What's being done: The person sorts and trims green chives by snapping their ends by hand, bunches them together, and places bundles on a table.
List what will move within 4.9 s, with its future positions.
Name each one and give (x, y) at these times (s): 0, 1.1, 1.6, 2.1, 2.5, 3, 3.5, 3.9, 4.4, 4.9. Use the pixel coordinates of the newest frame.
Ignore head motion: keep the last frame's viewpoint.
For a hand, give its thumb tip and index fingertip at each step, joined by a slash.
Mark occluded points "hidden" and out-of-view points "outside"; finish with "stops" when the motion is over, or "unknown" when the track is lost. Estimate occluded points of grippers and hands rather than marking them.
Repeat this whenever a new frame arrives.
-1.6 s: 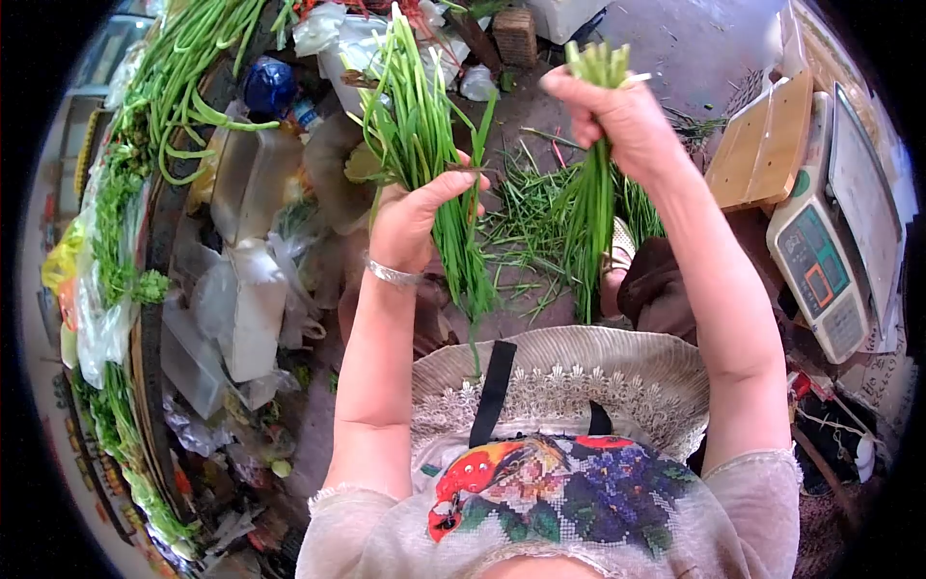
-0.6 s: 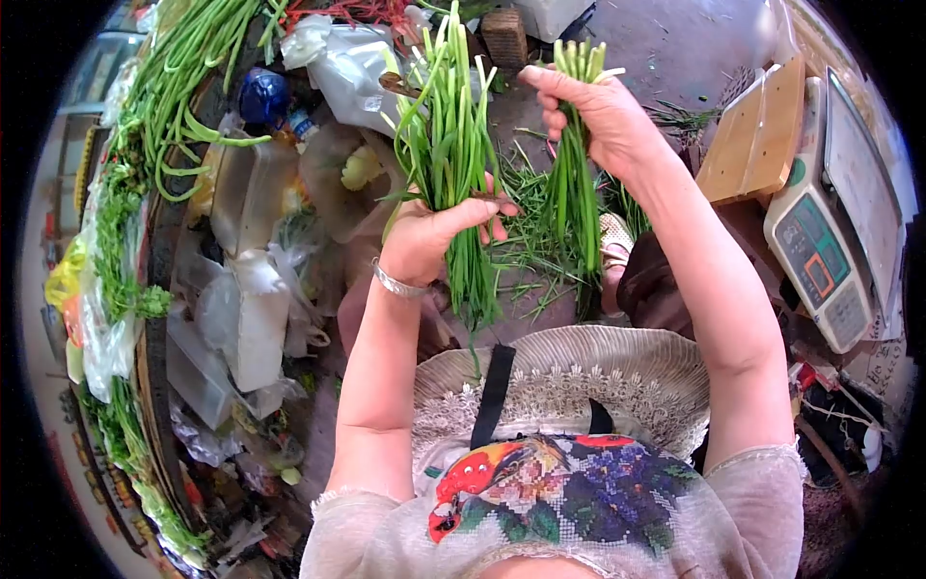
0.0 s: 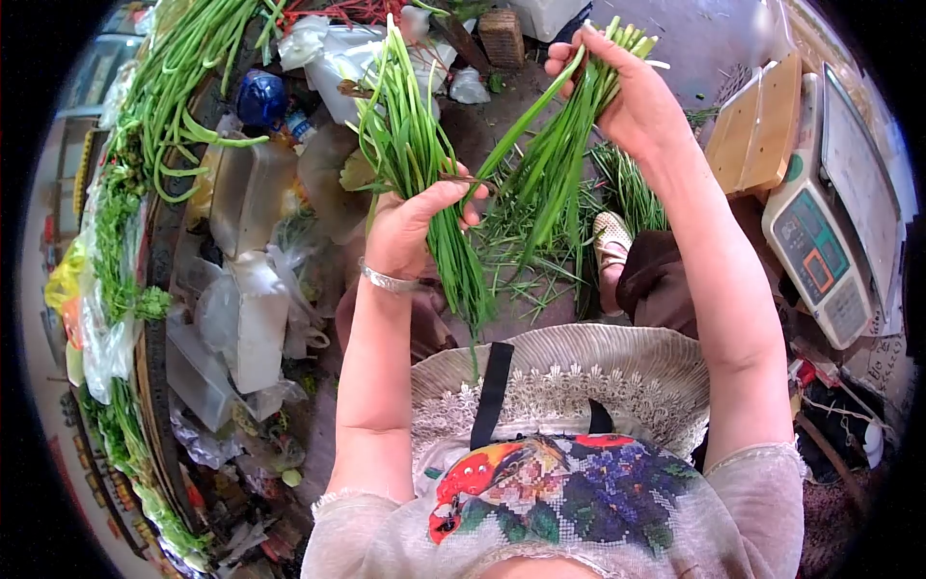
loose bunch of green chives: (422, 165) (439, 167) (436, 168) (402, 170) (359, 182) (409, 164) (416, 169) (438, 168) (448, 170) (437, 169)
aligned bundle of green chives: (570, 133) (570, 159) (574, 148) (630, 96) (652, 79) (550, 167) (579, 138) (592, 140) (578, 155) (589, 151)
left hand: (459, 186)/(464, 171) (470, 178)/(474, 179) (472, 181)/(475, 178) (431, 171)/(430, 160) (371, 162)/(370, 154) (442, 165)/(440, 149) (446, 171)/(446, 154) (472, 185)/(470, 170) (489, 189)/(484, 177) (472, 178)/(470, 173)
right hand: (585, 32)/(568, 40) (520, 85)/(552, 105) (549, 52)/(566, 67) (671, 16)/(666, 23) (693, 17)/(682, 17) (502, 93)/(508, 97) (590, 31)/(578, 37) (570, 38)/(568, 45) (531, 72)/(548, 82) (534, 73)/(550, 94)

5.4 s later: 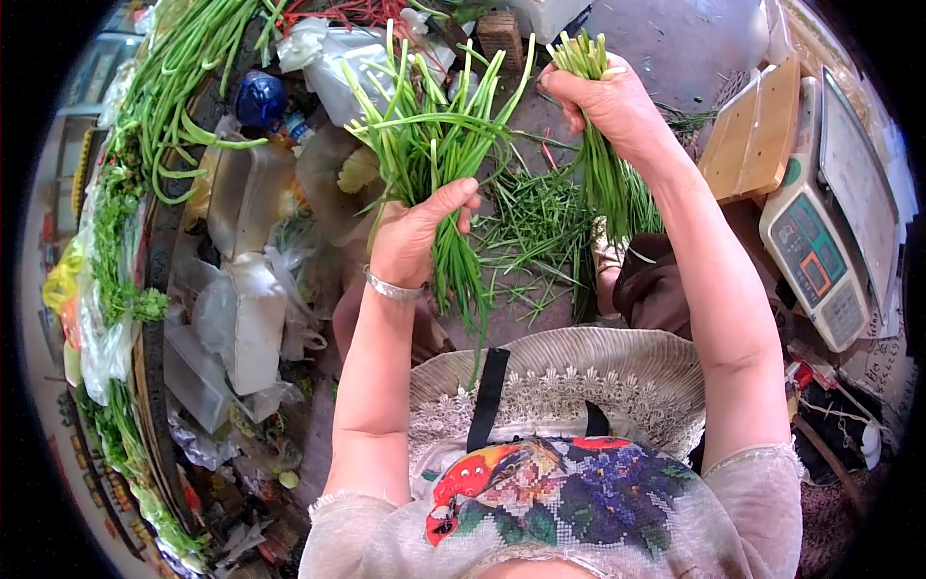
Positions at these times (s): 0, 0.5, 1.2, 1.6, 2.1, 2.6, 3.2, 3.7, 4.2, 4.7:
loose bunch of green chives: (435, 174) (416, 172) (408, 171) (399, 174) (409, 172) (449, 177) (380, 174) (437, 174) (389, 179) (431, 173)
aligned bundle of green chives: (603, 145) (610, 150) (615, 197) (614, 191) (601, 179) (583, 153) (690, 83) (555, 167) (628, 123) (580, 151)
left hand: (469, 182)/(467, 176) (444, 176)/(446, 177) (444, 178)/(446, 176) (434, 175)/(436, 176) (441, 176)/(444, 180) (483, 192)/(481, 202) (409, 171)/(414, 169) (472, 191)/(474, 192) (414, 171)/(414, 163) (471, 187)/(470, 176)
right hand: (542, 78)/(550, 88) (550, 85)/(547, 92) (567, 167)/(579, 172) (560, 155)/(555, 158) (543, 137)/(546, 138) (566, 55)/(549, 69) (715, 27)/(700, 34) (513, 87)/(514, 100) (653, 30)/(649, 40) (553, 61)/(561, 69)

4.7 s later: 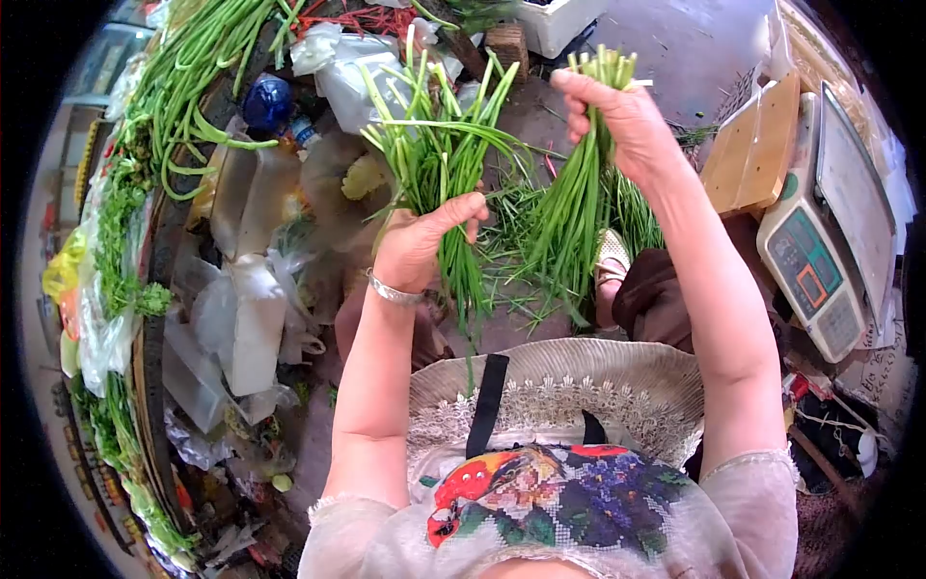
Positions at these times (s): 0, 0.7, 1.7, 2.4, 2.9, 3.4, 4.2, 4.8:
loose bunch of green chives: (440, 182) (449, 181) (452, 186) (414, 185) (404, 182) (412, 181) (445, 181) (404, 187)
aligned bundle of green chives: (584, 165) (572, 170) (558, 171) (654, 110) (570, 191) (546, 186) (552, 178) (616, 135)
left hand: (478, 197)/(478, 187) (484, 198)/(484, 196) (487, 202)/(487, 193) (447, 188)/(451, 189) (430, 179)/(442, 183) (440, 182)/(450, 183) (481, 193)/(485, 186) (440, 180)/(441, 183)
right hand: (561, 77)/(568, 85) (553, 82)/(551, 93) (535, 88)/(524, 96) (723, 46)/(712, 49) (518, 134)/(517, 128) (502, 140)/(506, 142) (513, 109)/(523, 118) (633, 45)/(625, 52)

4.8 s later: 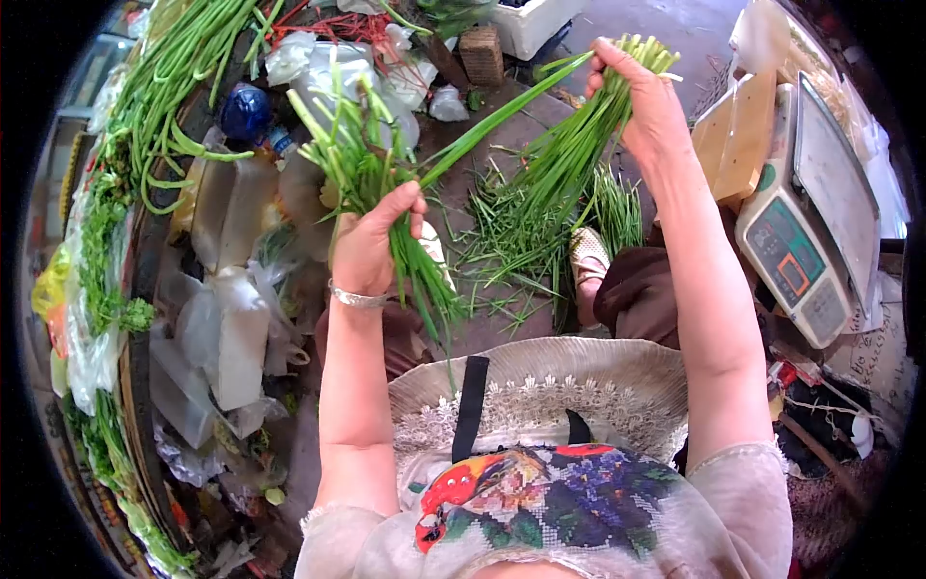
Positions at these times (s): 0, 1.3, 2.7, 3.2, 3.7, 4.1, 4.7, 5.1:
loose bunch of green chives: (376, 194) (401, 183) (424, 186) (426, 189) (420, 192) (408, 193) (414, 189) (393, 188)
aligned bundle of green chives: (587, 133) (536, 208) (580, 168) (555, 179) (572, 164) (610, 151) (567, 160) (589, 140)
left hand: (412, 186)/(413, 189) (451, 198)/(436, 179) (459, 201)/(465, 186) (462, 197)/(466, 184) (456, 199)/(456, 190) (444, 195)/(443, 188) (449, 199)/(446, 186) (418, 185)/(419, 178)
right hand: (603, 43)/(595, 50) (485, 183)/(489, 182) (524, 119)/(528, 123) (508, 120)/(511, 125) (526, 104)/(530, 109) (584, 67)/(585, 74) (533, 79)/(524, 77) (599, 47)/(590, 53)

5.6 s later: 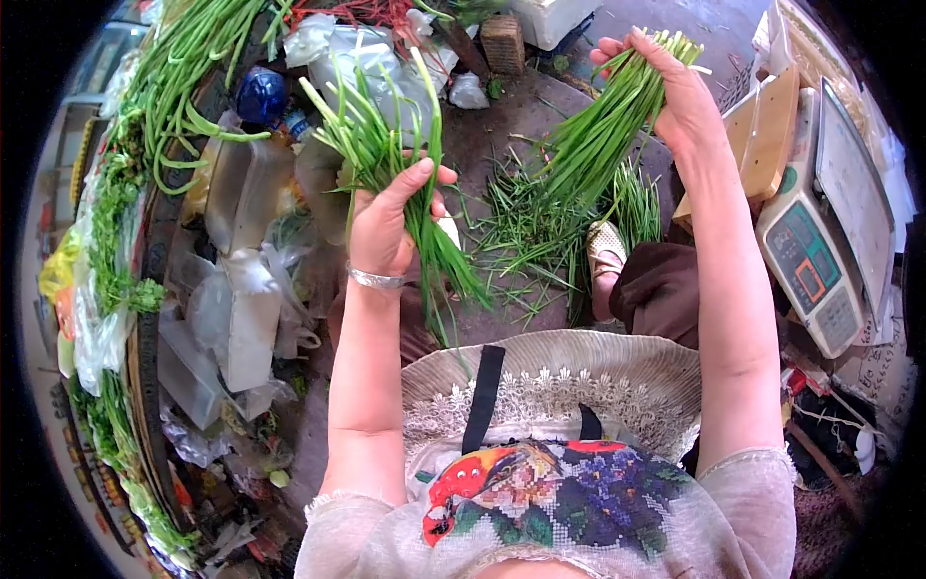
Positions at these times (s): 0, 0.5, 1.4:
loose bunch of green chives: (395, 174) (436, 165) (433, 168)
aligned bundle of green chives: (618, 116) (552, 174) (565, 167)
left hand: (427, 164)/(427, 157) (486, 168)/(464, 142) (472, 173)/(454, 149)
right hand: (635, 31)/(614, 40) (518, 104)/(521, 107) (504, 134)/(520, 141)

